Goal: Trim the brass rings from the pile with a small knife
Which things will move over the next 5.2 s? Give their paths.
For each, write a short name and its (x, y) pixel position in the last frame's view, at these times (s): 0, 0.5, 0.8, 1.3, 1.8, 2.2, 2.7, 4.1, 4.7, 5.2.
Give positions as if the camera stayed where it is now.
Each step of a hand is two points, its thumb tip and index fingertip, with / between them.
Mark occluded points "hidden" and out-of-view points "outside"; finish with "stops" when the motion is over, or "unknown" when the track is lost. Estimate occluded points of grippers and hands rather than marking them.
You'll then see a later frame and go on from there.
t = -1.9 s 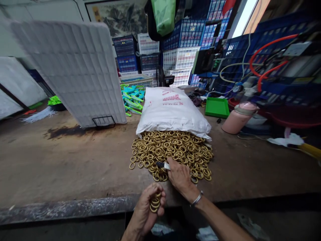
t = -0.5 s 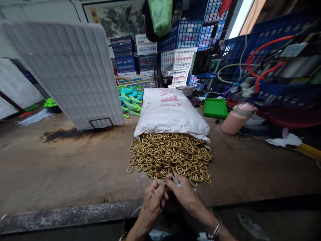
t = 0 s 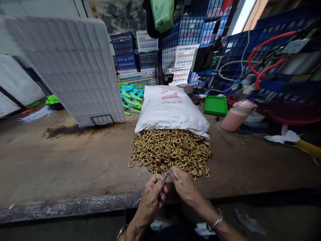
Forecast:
small knife with white-wrapped handle: (175, 173) (167, 183) (175, 171) (167, 155) (170, 156) (173, 172) (172, 170) (163, 174) (174, 170) (177, 169)
bunch of brass rings: hidden hidden hidden (155, 198) (154, 190) hidden hidden (148, 195) hidden hidden
brass ring: (164, 177) (162, 181) (169, 187) hidden hidden hidden hidden hidden hidden hidden
left hand: (162, 178)/(163, 184) (163, 180)/(163, 185) (166, 184)/(167, 194) (159, 181)/(161, 178) (157, 174)/(157, 181) (161, 170)/(161, 175) (164, 174)/(165, 184) (151, 179)/(154, 182) (165, 177)/(165, 182) (169, 181)/(171, 184)
right hand: (171, 175)/(171, 180) (177, 188)/(167, 183) (183, 178)/(176, 175) (174, 158)/(167, 151) (173, 160)/(168, 156) (167, 170)/(166, 173) (166, 168)/(168, 176) (169, 178)/(166, 173) (175, 172)/(173, 172) (170, 174)/(170, 177)

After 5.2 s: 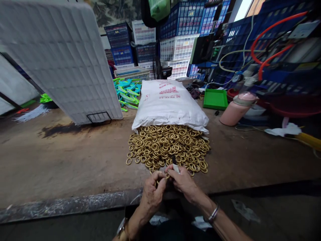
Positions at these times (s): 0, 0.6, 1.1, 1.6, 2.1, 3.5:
small knife with white-wrapped handle: (175, 165) (173, 170) (167, 178) (166, 175) (164, 175) (172, 171)
brass ring: (166, 177) (164, 176) (161, 176) (148, 179) hidden hidden
left hand: (167, 178)/(169, 181) (161, 175)/(163, 183) (161, 175)/(162, 183) (148, 173)/(152, 181) (148, 176)/(150, 178) (162, 179)/(163, 187)
right hand: (167, 170)/(167, 173) (167, 169)/(168, 177) (174, 182)/(167, 180) (169, 177)/(166, 174) (170, 178)/(166, 174) (166, 172)/(167, 181)

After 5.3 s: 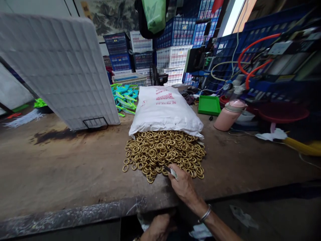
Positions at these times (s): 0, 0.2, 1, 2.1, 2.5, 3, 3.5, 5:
small knife with white-wrapped handle: (172, 171) (176, 174) (174, 179) (171, 194) (172, 195) (171, 194) (170, 195) (205, 173)
brass ring: hidden hidden (165, 187) (167, 189) (167, 189) (167, 190) (167, 190) (165, 198)
right hand: (170, 172)/(168, 170) (170, 172)/(168, 172) (167, 181)/(170, 192) (180, 201)/(171, 196) (182, 200)/(173, 194) (178, 202)/(170, 198) (180, 204)/(171, 197) (205, 173)/(204, 172)

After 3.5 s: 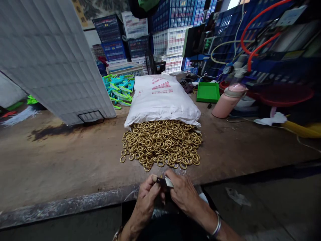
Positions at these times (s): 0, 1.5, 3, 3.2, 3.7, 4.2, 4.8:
small knife with white-wrapped handle: (166, 181) (201, 160) (168, 169) (168, 170) (169, 170) (162, 179) (159, 165)
brass ring: (162, 177) (160, 184) hidden hidden hidden hidden hidden
brass ring: hidden hidden (159, 176) (159, 176) (159, 178) (157, 177) (151, 184)
left hand: (159, 182)/(161, 188) (161, 181)/(162, 184) (158, 175)/(159, 182) (158, 176)/(160, 183) (156, 177)/(157, 184) (156, 177)/(156, 183) (150, 180)/(152, 180)
right hand: (175, 189)/(166, 183) (200, 160)/(200, 159) (162, 170)/(163, 181) (161, 171)/(163, 182) (162, 171)/(163, 178) (169, 184)/(163, 183) (166, 168)/(162, 162)

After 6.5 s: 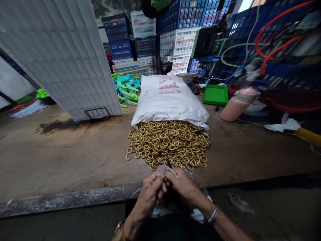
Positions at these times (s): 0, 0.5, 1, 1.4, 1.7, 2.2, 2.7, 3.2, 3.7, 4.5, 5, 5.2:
small knife with white-wrapped handle: (171, 169) (167, 177) (165, 170) (155, 166) (165, 162) (174, 168) (175, 164) (172, 171) (165, 174) (161, 164) (177, 162) (175, 164)
bunch of brass rings: hidden hidden hidden (149, 196) (150, 189) hidden hidden hidden hidden (151, 190) hidden hidden
brass ring: (164, 177) (163, 174) (162, 183) (154, 185) hidden hidden hidden hidden hidden hidden hidden hidden
left hand: (162, 175)/(166, 187) (162, 175)/(162, 183) (159, 182)/(163, 191) (153, 179)/(156, 180) (152, 173)/(153, 180) (166, 169)/(166, 172) (165, 170)/(166, 179) (162, 170)/(163, 178) (161, 174)/(162, 182) (153, 174)/(156, 180) (162, 169)/(161, 169) (162, 170)/(161, 175)
right hand: (164, 171)/(165, 181) (173, 182)/(168, 183) (172, 175)/(167, 173) (163, 171)/(157, 166) (166, 165)/(164, 167) (167, 169)/(170, 174) (167, 166)/(170, 171) (170, 171)/(168, 175) (175, 176)/(169, 173) (170, 167)/(164, 164) (167, 168)/(171, 172) (166, 168)/(169, 173)

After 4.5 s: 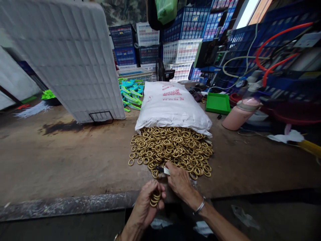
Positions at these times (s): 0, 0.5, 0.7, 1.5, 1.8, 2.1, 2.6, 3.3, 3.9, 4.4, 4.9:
small knife with white-wrapped handle: (165, 171) (181, 170) (180, 171) (182, 170) (177, 174) (176, 175) (170, 184) (164, 172) (176, 172) (176, 175) (172, 175)
brass ring: hidden (169, 179) (168, 182) (168, 181) (166, 180) (166, 180) (166, 180) (158, 183) hidden hidden hidden
brass ring: hidden hidden hidden hidden hidden hidden hidden hidden (166, 171) (165, 182) (164, 181)
left hand: (157, 181)/(160, 188) (166, 176)/(165, 176) (167, 178)/(165, 183) (168, 181)/(167, 181) (166, 179)/(166, 182) (166, 180)/(167, 186) (166, 180)/(164, 183) (158, 182)/(160, 185) (158, 177)/(158, 179) (162, 178)/(163, 181) (164, 181)/(165, 188)
right hand: (173, 174)/(167, 171) (171, 175)/(175, 179) (170, 176)/(174, 181) (170, 173)/(171, 177) (167, 175)/(168, 180) (167, 177)/(168, 183) (176, 188)/(169, 186) (169, 176)/(167, 171) (169, 171)/(171, 179) (167, 180)/(170, 187) (166, 176)/(166, 182)

